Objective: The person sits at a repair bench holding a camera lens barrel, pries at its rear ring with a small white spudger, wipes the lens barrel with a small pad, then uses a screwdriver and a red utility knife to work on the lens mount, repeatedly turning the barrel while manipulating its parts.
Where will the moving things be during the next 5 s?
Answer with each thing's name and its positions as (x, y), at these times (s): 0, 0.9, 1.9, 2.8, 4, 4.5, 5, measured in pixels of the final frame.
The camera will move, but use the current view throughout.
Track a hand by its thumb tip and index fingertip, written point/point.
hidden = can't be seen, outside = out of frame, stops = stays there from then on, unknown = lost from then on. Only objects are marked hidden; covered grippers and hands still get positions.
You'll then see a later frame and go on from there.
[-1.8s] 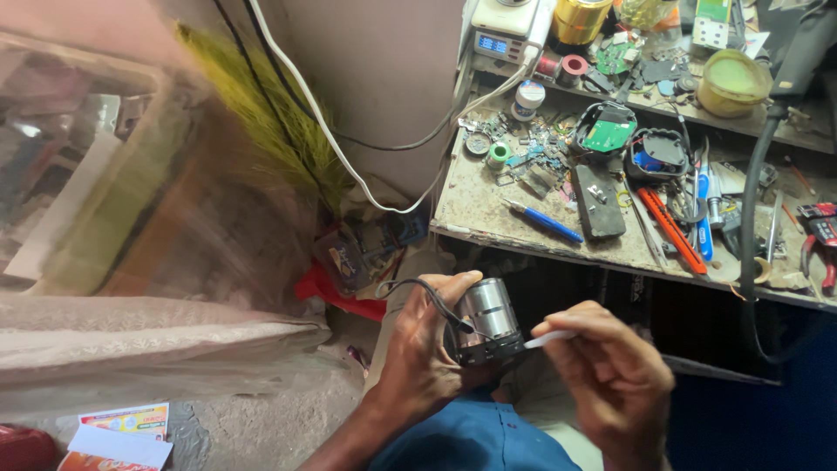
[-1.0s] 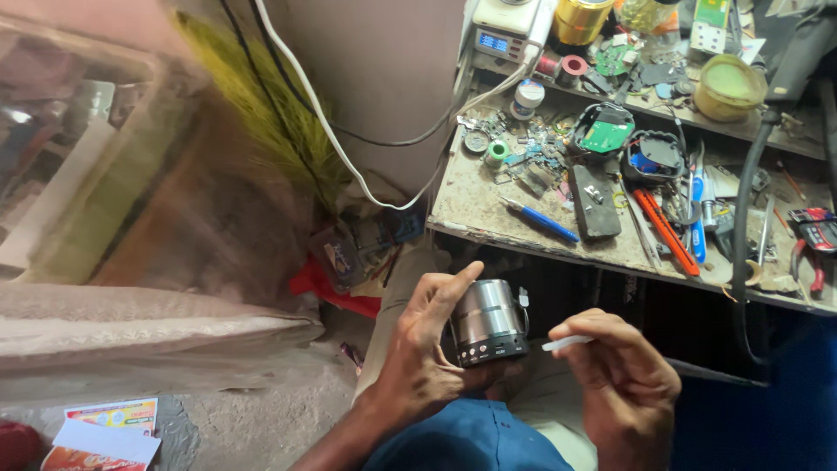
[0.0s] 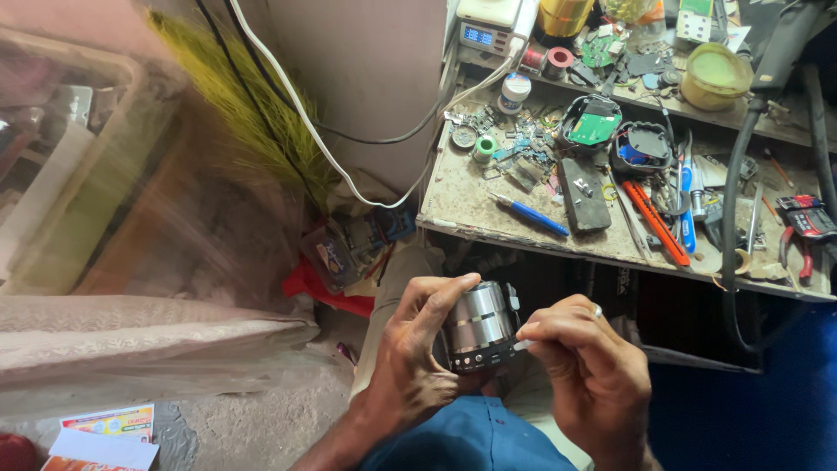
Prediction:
silver and black metal cylinder (lens barrel / mini speaker): (480, 327) (476, 324) (455, 319) (432, 314) (457, 227) (467, 195) (465, 186)
small white pointed plastic tube: (524, 344) (533, 333) (658, 280) (646, 240) hidden hidden hidden
left hand: (497, 373)/(473, 274) (489, 371)/(469, 271) (484, 363)/(432, 255) (457, 347)/(414, 251) (474, 225)/(437, 175) (486, 165)/(444, 153) (479, 150)/(446, 146)
right hand: (525, 336)/(532, 328) (537, 324)/(548, 316) (657, 295)/(660, 276) (663, 254)/(648, 250) (616, 218)/(608, 214) (563, 200)/(568, 198) (565, 197)/(570, 202)

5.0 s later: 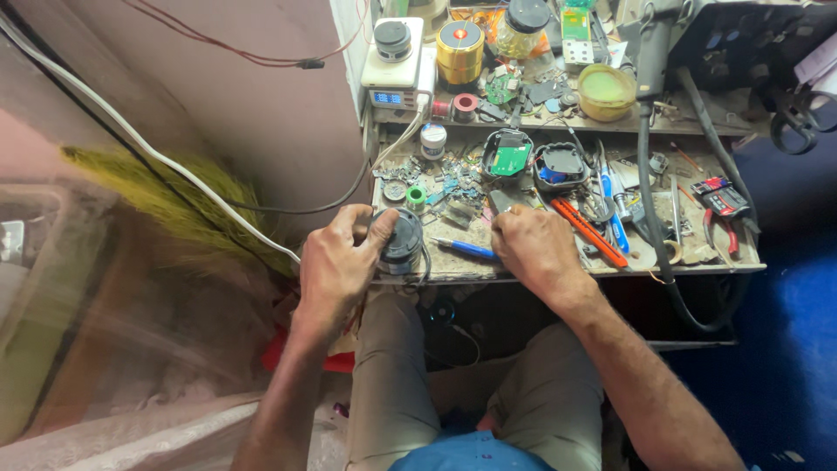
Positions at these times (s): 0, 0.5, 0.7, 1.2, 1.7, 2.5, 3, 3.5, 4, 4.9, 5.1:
small white pointed plastic tube: hidden hidden hidden (506, 266) (507, 290) (493, 288) (480, 292) (487, 293) (536, 297) (616, 361) (628, 371)
tiny white cap: hidden hidden hidden (426, 260) (460, 290) (467, 290) (469, 293) (478, 291) (525, 298) hidden hidden
left hand: (394, 213)/(368, 211) (476, 294)/(471, 254) (469, 279)/(469, 253) (429, 269)/(432, 254) (453, 297)/(458, 284) (464, 300)/(467, 285) (461, 299)/(462, 290) (470, 295)/(469, 282) (482, 305)/(482, 272) (387, 310)/(395, 292) (385, 313)/(397, 308)
right hand: (494, 230)/(501, 233) (490, 260)/(477, 259) (488, 266)/(473, 268) (514, 245)/(493, 242) (520, 280)/(510, 266) (511, 286)/(505, 281) (493, 295)/(491, 290) (501, 297)/(498, 294) (554, 297)/(546, 289) (603, 414)/(602, 413) (628, 374)/(630, 369)

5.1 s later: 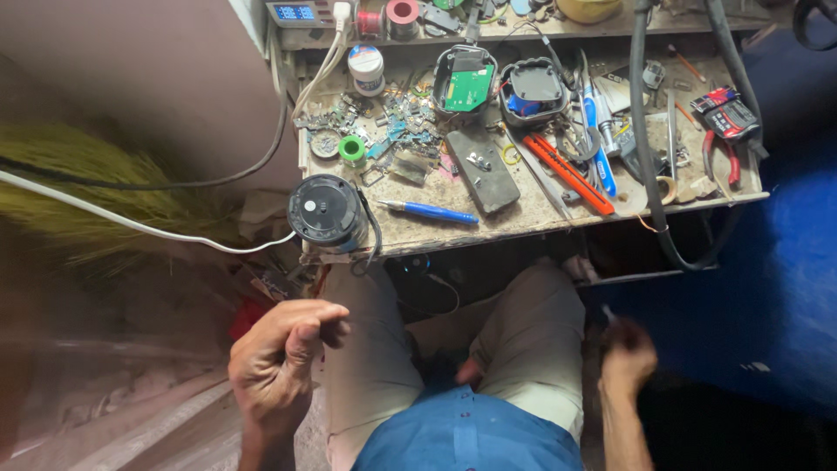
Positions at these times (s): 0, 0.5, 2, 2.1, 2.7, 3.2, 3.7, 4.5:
silver and black metal cylinder (lens barrel / mini speaker): (328, 213) (328, 213) (341, 229) (342, 230) (337, 235) (445, 312) (481, 314) (499, 317)
left hand: (316, 322)/(333, 310) (303, 329)/(318, 344) (359, 252)/(248, 198) (358, 253)/(247, 199) (363, 257)/(244, 198) (440, 368)/(388, 237) (467, 367)/(442, 256) (481, 380)/(479, 284)
right hand: (609, 319)/(611, 312) (521, 264)/(522, 253) (494, 321)/(487, 301) (494, 321)/(487, 302) (490, 324)/(485, 307) (481, 364)/(482, 296) (477, 367)/(489, 287) (535, 358)/(479, 302)

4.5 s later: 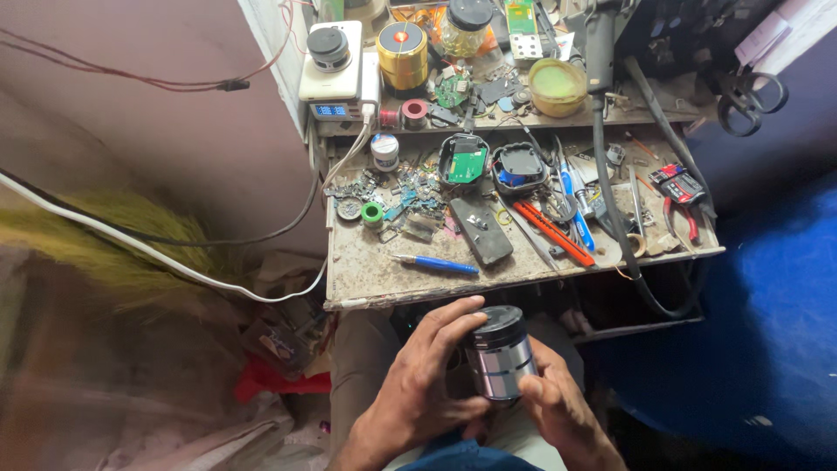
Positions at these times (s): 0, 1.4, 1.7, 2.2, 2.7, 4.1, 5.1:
silver and black metal cylinder (lens barrel / mini speaker): (501, 353) (478, 357) (479, 359) (471, 359) (350, 279) (357, 261) (355, 261)
red-orange utility knife: (555, 233) (555, 233) (555, 233) (555, 233) (555, 233) (459, 241) (422, 258)
left hand: (487, 404)/(483, 314) (473, 397)/(444, 301) (475, 402)/(467, 353) (469, 406)/(458, 355) (384, 302)/(303, 245) (371, 283)/(323, 236) (369, 284)/(319, 237)
right hand: (533, 381)/(483, 341) (474, 404)/(490, 329) (478, 408)/(488, 331) (471, 402)/(485, 329) (499, 277)/(513, 243) (460, 232)/(426, 220) (410, 251)/(392, 239)

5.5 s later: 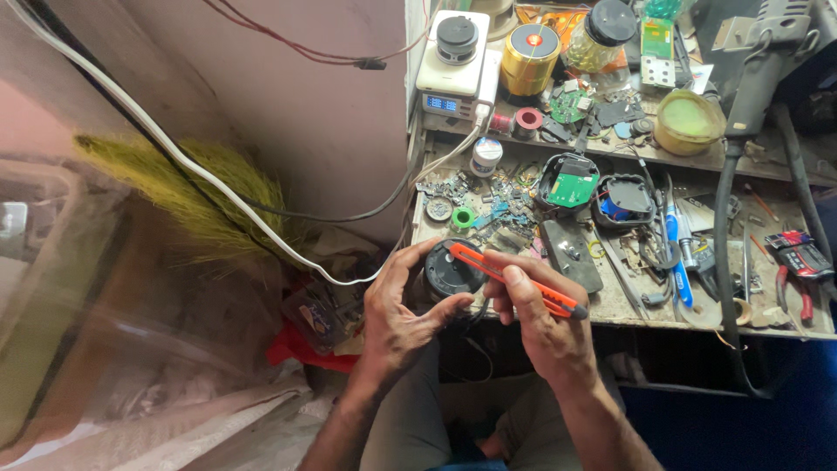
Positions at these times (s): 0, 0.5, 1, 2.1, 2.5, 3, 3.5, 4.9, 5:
red-orange utility knife: (517, 280) (517, 267) (516, 281) (509, 292) (512, 285) (515, 277) (517, 280) (492, 307) (490, 309)
right hand: (514, 273)/(491, 257) (527, 258)/(497, 247) (514, 276)/(492, 258) (504, 286)/(487, 261) (508, 276)/(485, 260) (516, 267)/(489, 255) (517, 272)/(494, 256) (497, 322)/(480, 294) (495, 322)/(479, 294)

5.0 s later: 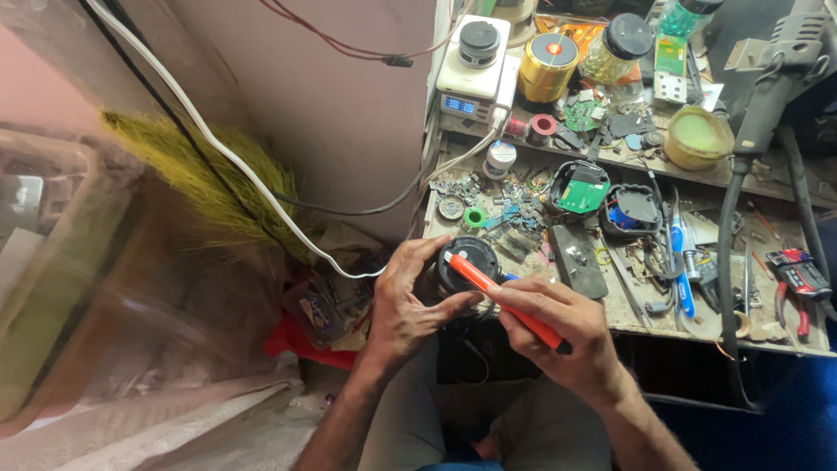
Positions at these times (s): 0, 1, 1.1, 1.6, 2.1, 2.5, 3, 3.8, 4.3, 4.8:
red-orange utility knife: (507, 302) (580, 312) (589, 314) (563, 332) (553, 297) (565, 279) (546, 263) (541, 275) stops
right hand: (507, 318)/(494, 289) (627, 321)/(602, 315) (634, 326)/(612, 325) (574, 373)/(551, 337) (552, 311)/(538, 280) (500, 283)/(476, 258) (482, 277)/(460, 254) stops

